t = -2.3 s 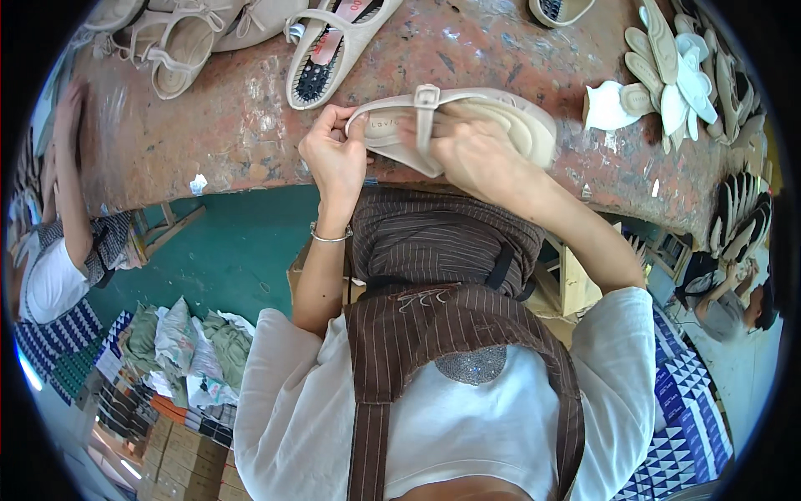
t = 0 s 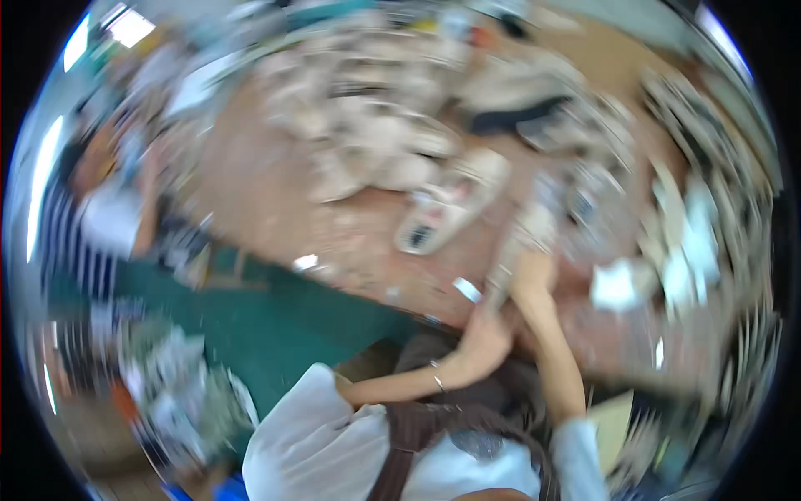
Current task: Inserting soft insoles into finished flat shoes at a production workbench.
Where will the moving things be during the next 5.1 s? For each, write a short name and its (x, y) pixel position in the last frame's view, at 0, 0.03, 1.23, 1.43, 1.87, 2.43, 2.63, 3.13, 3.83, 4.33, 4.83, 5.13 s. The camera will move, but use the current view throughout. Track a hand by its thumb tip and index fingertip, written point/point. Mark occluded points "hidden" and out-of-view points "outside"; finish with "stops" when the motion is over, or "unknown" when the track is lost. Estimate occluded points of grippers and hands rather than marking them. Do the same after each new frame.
beige strap flat shoe: (519, 110) (519, 110) (519, 110) (519, 110) (519, 110) (519, 110) (520, 109) (518, 112) (529, 141) (541, 248) (524, 241) (524, 241)
beige and white insole: hidden hidden (686, 198) (689, 201) (652, 211) (650, 211) (654, 211) (660, 212) (722, 222) (703, 273) (706, 275) (724, 329)
left hand: (509, 329)/(511, 315) (509, 328)/(511, 316) (724, 316)/(737, 344) (704, 292)/(726, 328) (615, 156)/(622, 137) (532, 103)/(525, 76) (534, 112)/(529, 87) (536, 114)/(531, 91) (534, 168)/(544, 168) (581, 286)/(594, 262) (623, 304)/(650, 266) (643, 253)/(641, 222)
right hand: (515, 264)/(520, 262) (514, 262)/(518, 259) (675, 204)/(692, 218) (671, 208)/(696, 223) (661, 234)/(669, 231) (656, 231)/(661, 227) (657, 228)/(660, 223) (661, 230)/(660, 223) (714, 253)/(717, 259) (693, 285)/(685, 260) (714, 291)/(711, 276) (715, 352)/(722, 319)

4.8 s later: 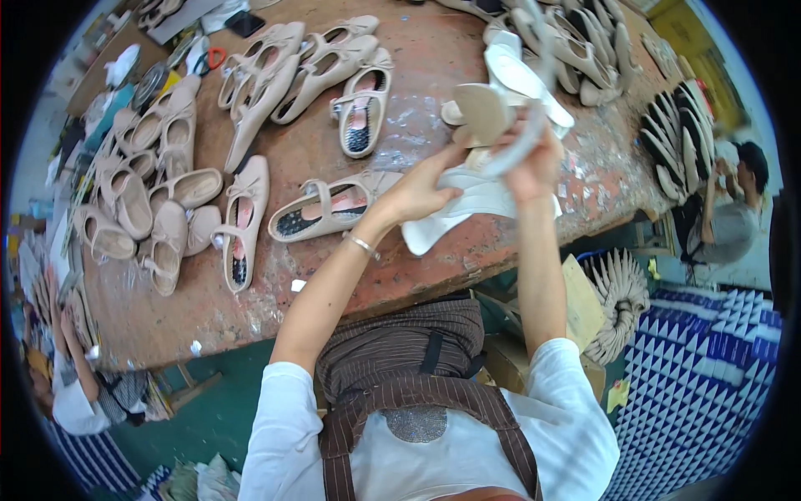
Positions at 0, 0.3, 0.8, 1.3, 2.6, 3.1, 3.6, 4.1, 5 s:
beige strap flat shoe: (335, 207) (335, 207) (338, 214) (328, 269) (340, 274) (336, 243) (343, 230) (342, 227) (182, 220)
beige and white insole: (536, 106) (602, 146) (393, 290) (373, 254) (326, 276) (323, 248) (338, 244) hidden hidden
beige and white insole: hidden (467, 120) (438, 121) stops
left hand: (461, 197)/(467, 141) (443, 137)/(423, 109) (329, 246)/(321, 240) (283, 308)/(258, 298) (274, 286)/(274, 286) (305, 300)/(302, 307) (380, 305)/(362, 273) (377, 304)/(365, 280) (183, 288)/(181, 280)
right hand: (560, 115)/(543, 102) (607, 177)/(593, 136) (400, 313)/(389, 270) (380, 268)/(362, 246) (314, 308)/(287, 297) (337, 224)/(335, 200) (335, 257)/(325, 243) (335, 244)/(320, 215) (443, 134)/(455, 117)

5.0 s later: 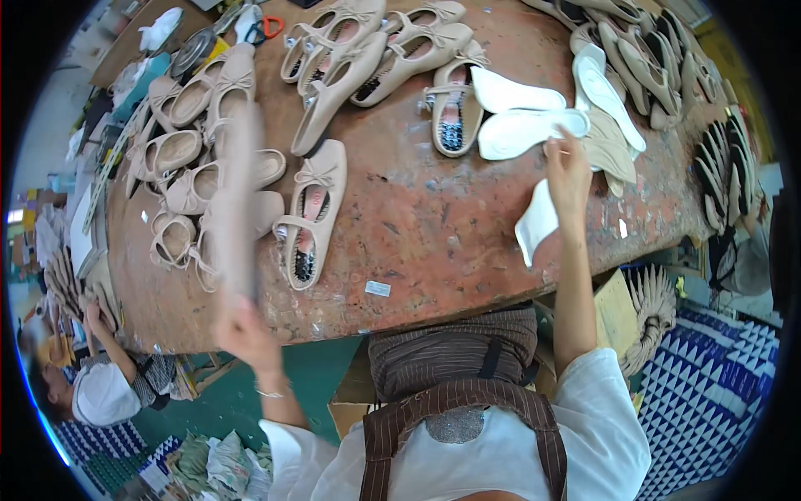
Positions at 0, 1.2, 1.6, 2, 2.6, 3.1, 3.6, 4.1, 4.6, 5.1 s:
beige strap flat shoe: (339, 91) (397, 291) (401, 293) (405, 292) (406, 258) (415, 235) (412, 232) (414, 228) (195, 184) (151, 192)
beige and white insole: (533, 130) (467, 288) (404, 293) (408, 295) (406, 263) (423, 263) hidden hidden hidden hidden
beige and white insole: (516, 93) (516, 93) (516, 93) (516, 93) (516, 93) (516, 93) (516, 93) (516, 93) (512, 93) (592, 132)
left hand: (243, 289)/(238, 278) (354, 321)/(327, 305) (359, 308)/(333, 295) (350, 300)/(339, 295) (358, 303)/(356, 308) (454, 320)/(438, 287) (446, 316)/(435, 287) (443, 316)/(432, 287) (227, 260)/(215, 260) (409, 75)/(395, 66)
right hand: (539, 145)/(549, 129) (461, 302)/(443, 289) (396, 306)/(391, 303) (396, 310)/(375, 302) (424, 251)/(414, 230) (422, 275)/(407, 250) (414, 251)/(405, 225) (411, 234)/(411, 225) (536, 110)/(521, 78) (627, 127)/(601, 85)

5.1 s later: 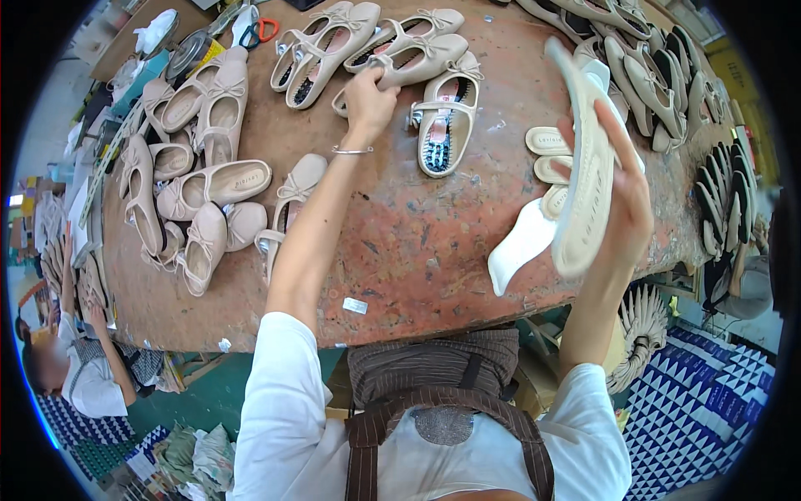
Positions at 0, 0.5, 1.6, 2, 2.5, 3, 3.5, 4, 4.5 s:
beige strap flat shoe: (403, 69) (381, 312) (385, 308) (386, 311) (389, 272) (389, 251) (391, 250) (392, 251) (328, 228)
beige and white insole: (583, 163) (496, 301) (385, 312) (387, 313) (384, 278) (387, 269) (390, 260) (392, 252) hidden
left hand: (399, 87)/(385, 77) (364, 335)/(371, 332) (336, 317)/(321, 309) (322, 312)/(322, 309) (374, 324)/(363, 330) (429, 328)/(416, 300) (425, 328)/(412, 302) (422, 328)/(415, 301) (334, 304)/(323, 296)
right hand: (622, 161)/(598, 111) (529, 280)/(477, 234) (369, 322)/(358, 316) (371, 334)/(340, 328) (393, 233)/(400, 194) (389, 268)/(376, 242) (387, 260)/(383, 239) (383, 260)/(380, 231) (554, 254)/(542, 238)

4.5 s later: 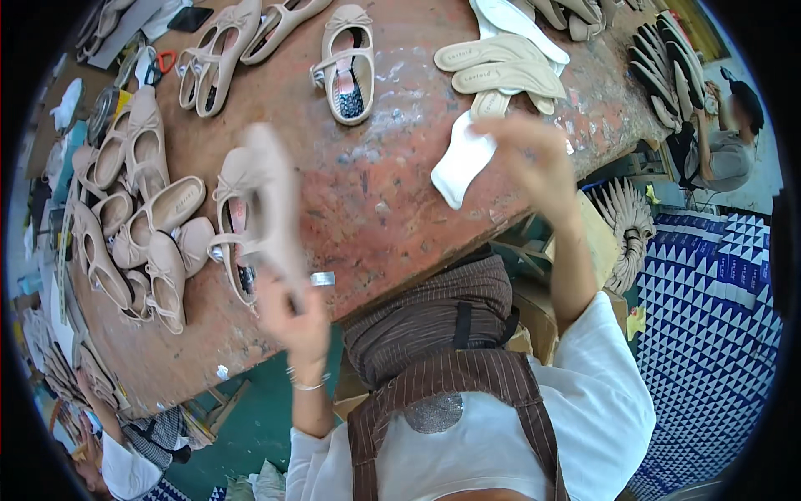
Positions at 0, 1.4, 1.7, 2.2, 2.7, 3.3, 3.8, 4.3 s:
beige strap flat shoe: (269, 213) (119, 267) (119, 267) hidden hidden hidden hidden hidden
beige strap flat shoe: (235, 225) (242, 222) (315, 241) (353, 265) (352, 265) (355, 262) (349, 221) (344, 209)
beige and white insole: hidden (484, 204) (403, 228) (366, 266) (353, 269) (357, 264) (348, 224) (342, 218)
left hand: (299, 284)/(285, 279) (269, 245)/(243, 241) (308, 285)/(307, 281) (310, 293)/(283, 285) (312, 284)/(290, 282) (296, 283)/(293, 282) (378, 287)/(361, 290) (406, 278)/(380, 252)
right hand: (498, 152)/(479, 139) (483, 177)/(447, 149) (398, 238)/(375, 208) (370, 278)/(353, 274) (345, 277)/(327, 277) (355, 284)/(334, 275) (347, 194)/(342, 160) (350, 218)/(331, 199)

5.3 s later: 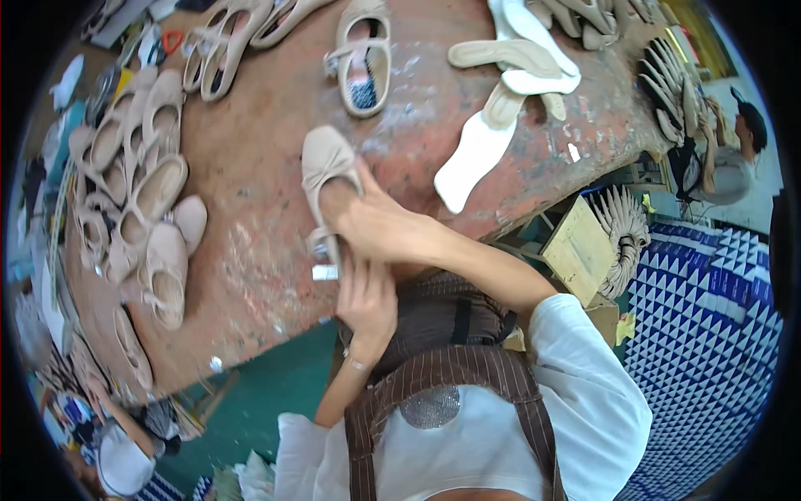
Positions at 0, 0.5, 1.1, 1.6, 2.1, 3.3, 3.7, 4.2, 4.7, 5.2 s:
beige strap flat shoe: (363, 56) (363, 56) (328, 116) (325, 130) (314, 161) (326, 245) (330, 248) (327, 259) (329, 255) (335, 255)
beige and white insole: (503, 56) (491, 51) (468, 6) (682, 158) (459, 176) (404, 208) (355, 230) (341, 252) (342, 250) (347, 247)
beige and white insole: (541, 83) (541, 83) (541, 83) (486, 96) (474, 102) stops
left hand: (375, 271)/(365, 252) (248, 187)/(224, 162) (408, 175)/(335, 115) (449, 79)/(400, 60) (306, 209)/(304, 202) (302, 279)/(272, 280) (299, 278)/(272, 278) (294, 283)/(273, 279) (296, 276)/(276, 275) (280, 278)/(280, 277)
right hand: (342, 226)/(331, 219) (501, 58)/(491, 35) (491, 35)/outside (713, 156)/(693, 104) (463, 141)/(443, 158) (397, 218)/(377, 212) (354, 245)/(338, 244) (337, 261)/(322, 262) (327, 271)/(313, 271) (337, 282)/(304, 285)

